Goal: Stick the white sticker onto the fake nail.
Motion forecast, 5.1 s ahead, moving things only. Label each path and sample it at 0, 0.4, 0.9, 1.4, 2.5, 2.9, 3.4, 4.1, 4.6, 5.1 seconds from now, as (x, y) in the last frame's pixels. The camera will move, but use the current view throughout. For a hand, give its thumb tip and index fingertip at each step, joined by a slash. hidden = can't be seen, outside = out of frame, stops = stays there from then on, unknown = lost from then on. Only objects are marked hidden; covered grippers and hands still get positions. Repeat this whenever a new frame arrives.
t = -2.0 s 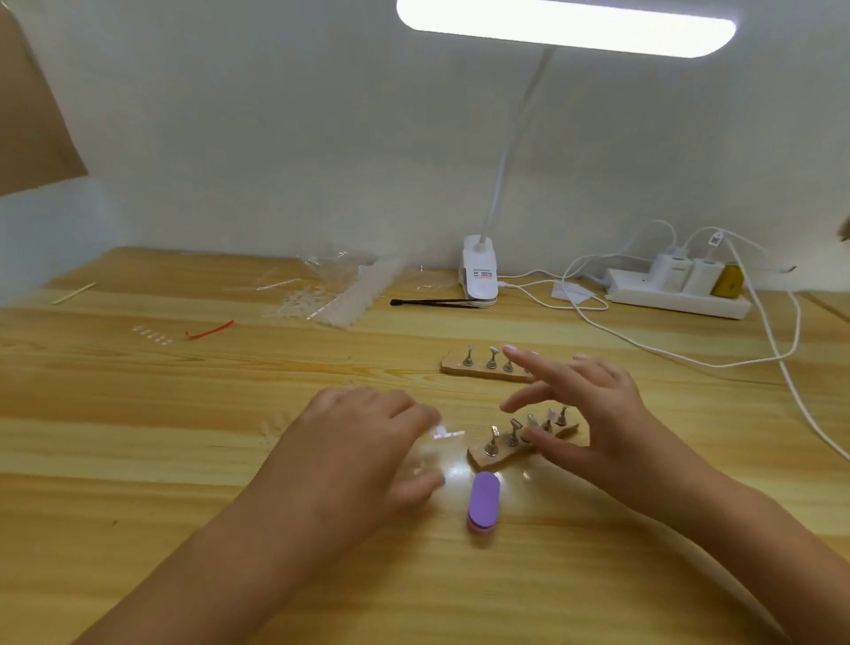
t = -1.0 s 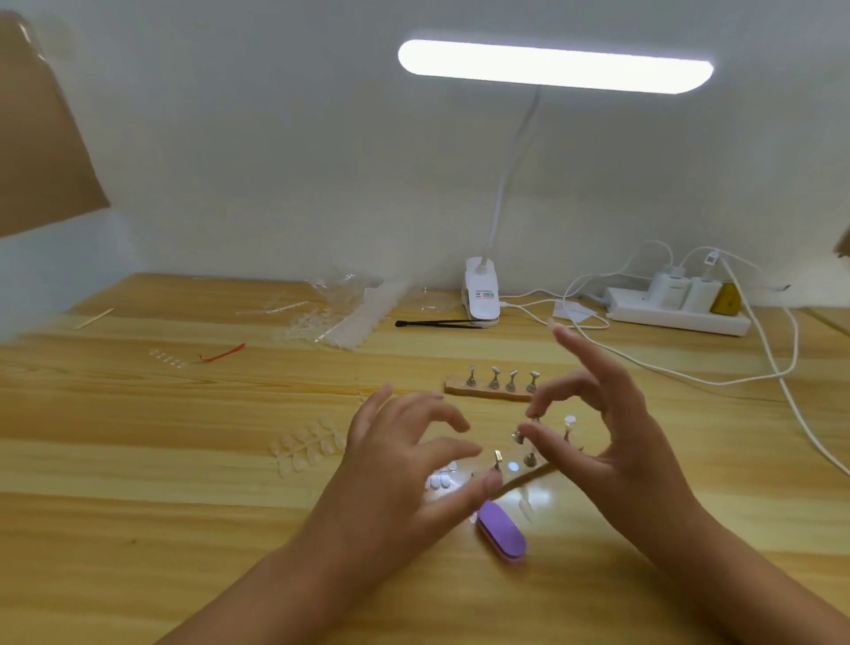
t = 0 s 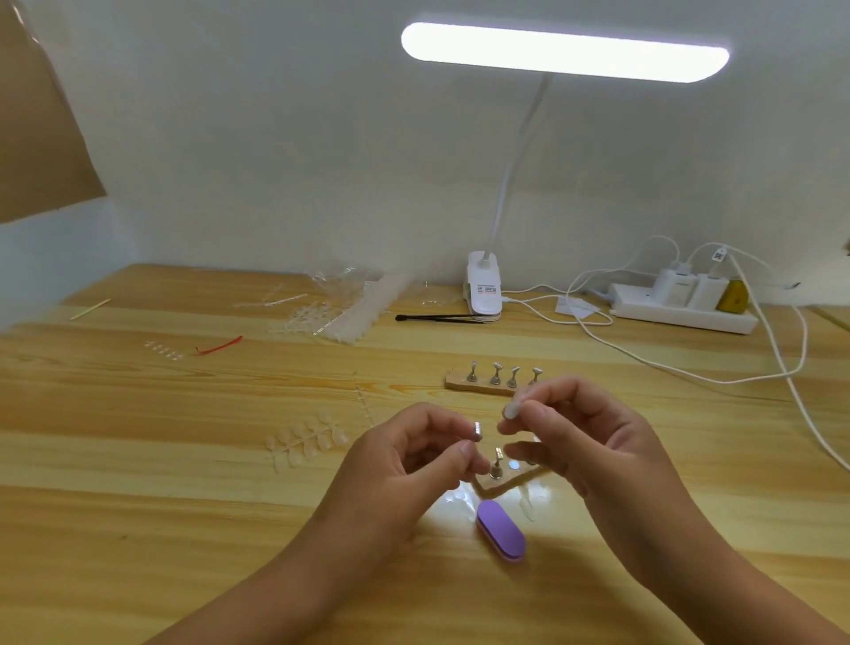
silver metal nail holder peg: (477, 432) (482, 439) (486, 453) (485, 455) (487, 446) (487, 442) (495, 447) (508, 462) (503, 458) (493, 454)
small white sticker: (511, 411) (501, 436) (494, 446) (491, 448) (492, 436) (489, 438) (498, 438) hidden hidden hidden
left hand: (472, 446)/(483, 434) (479, 454)/(481, 448) (488, 459)/(489, 454) (488, 460)/(486, 455) (483, 446)/(496, 436) (479, 451)/(488, 445) (505, 459)/(503, 446) (495, 459)/(511, 498) (494, 459)/(494, 500) (494, 462)/(483, 487)
right hand: (529, 422)/(521, 421) (513, 437)/(513, 445) (509, 449)/(509, 454) (494, 445)/(498, 451) (510, 428)/(497, 410) (501, 448)/(493, 440) (497, 442)/(500, 446) (514, 433)/(532, 473) (509, 424)/(499, 479) (503, 455)/(499, 472)

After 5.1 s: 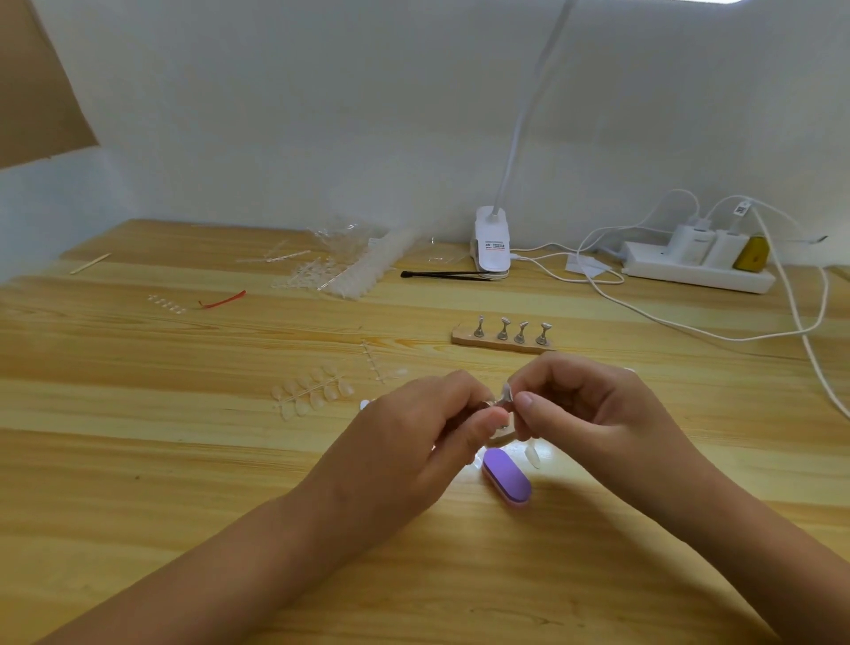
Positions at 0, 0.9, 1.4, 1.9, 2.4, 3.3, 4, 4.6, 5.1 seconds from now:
silver metal nail holder peg: (502, 400) (505, 411) (505, 414) (506, 399) (475, 376) (450, 337) (472, 374) (494, 402) (501, 413)
clear fake nail: (533, 456) (533, 456) (533, 456) (533, 456) (533, 456) (533, 456) (532, 454) (517, 396) (506, 406)
left hand: (503, 407)/(491, 432) (497, 408)/(477, 418) (495, 408)/(474, 421) (483, 400)/(481, 403) (474, 379)/(492, 374) (443, 355)/(459, 338) (480, 391)/(479, 376) (501, 415)/(498, 406) (505, 424)/(501, 418)
right hand: (512, 404)/(507, 419) (512, 413)/(508, 431) (516, 412)/(505, 429) (520, 391)/(510, 412) (606, 313)/(608, 360) (540, 471)/(529, 449) (534, 470)/(530, 454) (520, 398)/(519, 378) (512, 406)/(512, 387)

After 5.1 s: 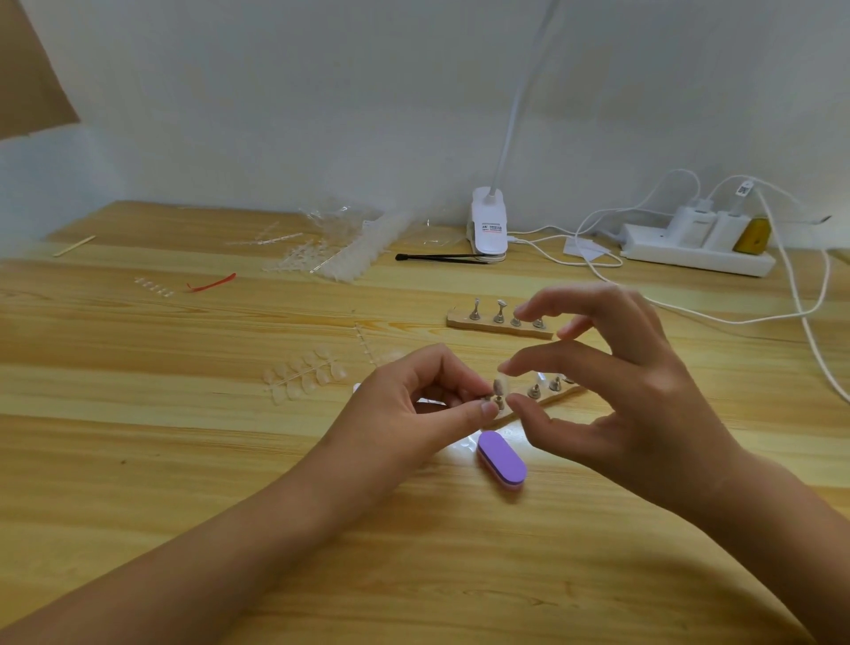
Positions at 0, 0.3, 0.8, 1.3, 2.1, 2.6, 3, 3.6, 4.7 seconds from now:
silver metal nail holder peg: (495, 394) (496, 397) (497, 398) (503, 381) (517, 395) stops
sheet of white stickers: (428, 400) (428, 400) (428, 400) (428, 400) (428, 400) (405, 380) (449, 357) (450, 379) hidden
small white sticker: hidden hidden hidden hidden hidden hidden hidden (503, 375) (570, 310)
clear fake nail: (501, 386) (501, 389) (501, 393) (509, 374) (518, 383) hidden hidden hidden hidden
left hand: (500, 406)/(496, 399) (501, 409)/(496, 403) (510, 404)/(508, 402) (489, 394)/(505, 354) (413, 310)/(417, 281) (430, 410)/(420, 360) (489, 393)/(478, 356) (480, 391)/(473, 377) (232, 271)/(219, 257)
right hand: (507, 387)/(507, 368) (505, 389)/(507, 374) (502, 403)/(504, 375) (503, 383)/(501, 366) (513, 395)/(503, 357) (510, 375)/(497, 346) (516, 367)/(504, 303) (512, 384)/(498, 365) (582, 315)/(575, 295)

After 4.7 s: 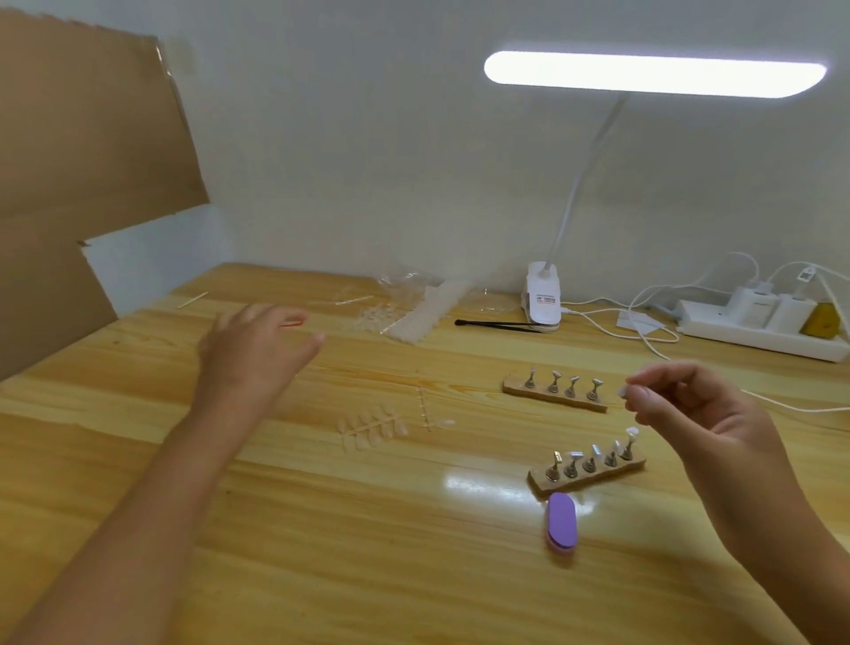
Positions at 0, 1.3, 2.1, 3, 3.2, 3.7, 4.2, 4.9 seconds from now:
gold-topped metal nail holder peg: (554, 467) (554, 467) (555, 464) (541, 441) (554, 451) stops
small white sticker: (624, 392) (550, 465) (582, 424) (577, 428) (562, 440) stops
left hand: (324, 333)/(313, 321) (545, 461)/(553, 479) (561, 471)/(554, 463) (538, 446)/(545, 438) (561, 460)/(564, 455) (557, 458)/(559, 444) (550, 458)/(558, 448) (558, 458)/(558, 448)
right hand: (636, 399)/(629, 379) (555, 484)/(546, 456) (583, 437)/(579, 421) (577, 441)/(577, 422) (555, 454)/(564, 432) (565, 457)/(567, 436) (561, 460)/(561, 432) (556, 453)/(564, 404)

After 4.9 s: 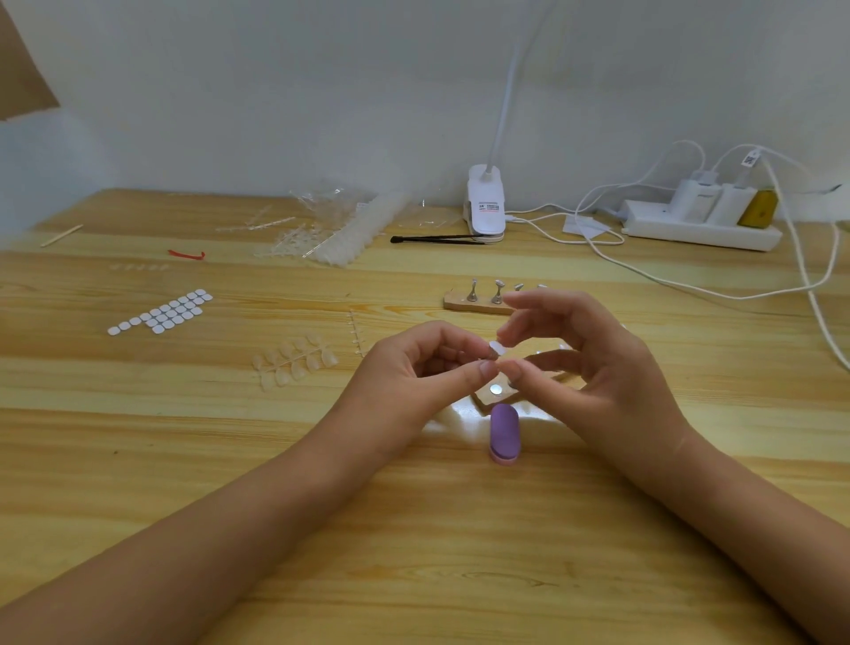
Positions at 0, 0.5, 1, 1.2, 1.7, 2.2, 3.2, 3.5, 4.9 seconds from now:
gold-topped metal nail holder peg: (493, 356) (490, 357) (490, 356) (491, 356) (498, 343) (500, 366) (507, 369) (502, 370) (503, 379)
left hand: (498, 367)/(498, 357) (502, 370)/(496, 360) (488, 366)/(488, 360) (488, 366)/(486, 364) (497, 357)/(496, 359) (496, 375)/(494, 380) (498, 376)/(494, 386) (495, 376)/(493, 385) (498, 389)/(491, 397)
right hand: (496, 362)/(504, 308) (501, 359)/(507, 352) (498, 360)/(495, 357) (498, 356)/(501, 353) (513, 349)/(525, 326) (505, 370)/(506, 366) (513, 363)/(515, 373) (507, 375)/(509, 376) (506, 386)/(507, 387)

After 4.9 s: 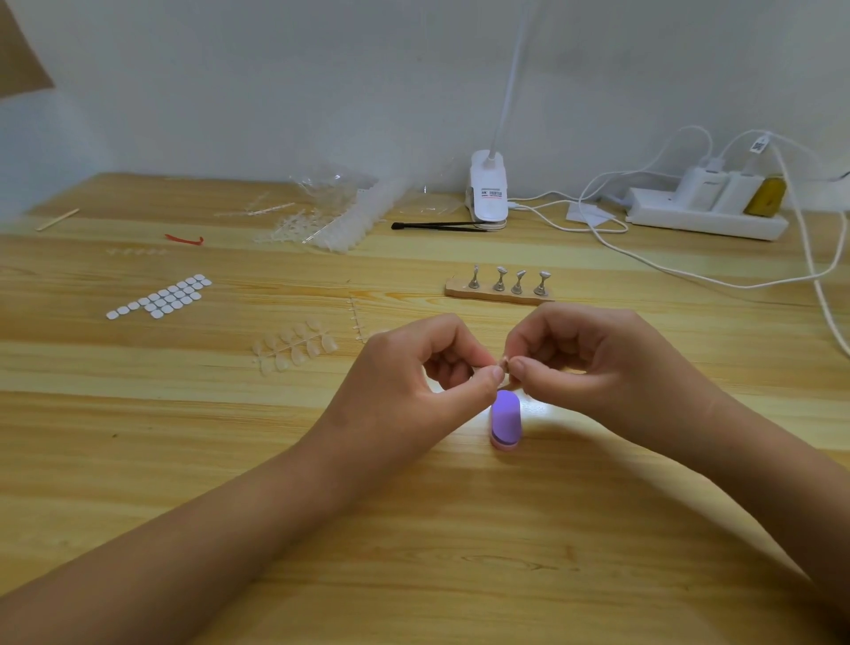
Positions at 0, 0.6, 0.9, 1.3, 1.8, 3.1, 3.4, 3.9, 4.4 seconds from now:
gold-topped metal nail holder peg: (505, 364) (515, 370) (506, 360) (507, 363) (506, 369) (516, 347) (513, 346) (513, 343) (507, 347)
left hand: (499, 374)/(493, 382) (504, 379)/(499, 386) (501, 369)/(494, 378) (500, 370)/(494, 381) (501, 375)/(494, 385) (509, 359)/(516, 347) (511, 361)/(515, 342) (509, 364)/(512, 353) (509, 364)/(510, 356)
right hand: (508, 372)/(509, 372) (521, 369)/(521, 377) (515, 356)/(511, 365) (510, 370)/(515, 370) (511, 376)/(514, 379) (526, 335)/(522, 353) (524, 323)/(531, 338) (607, 285)/(597, 291) (511, 348)/(511, 347)

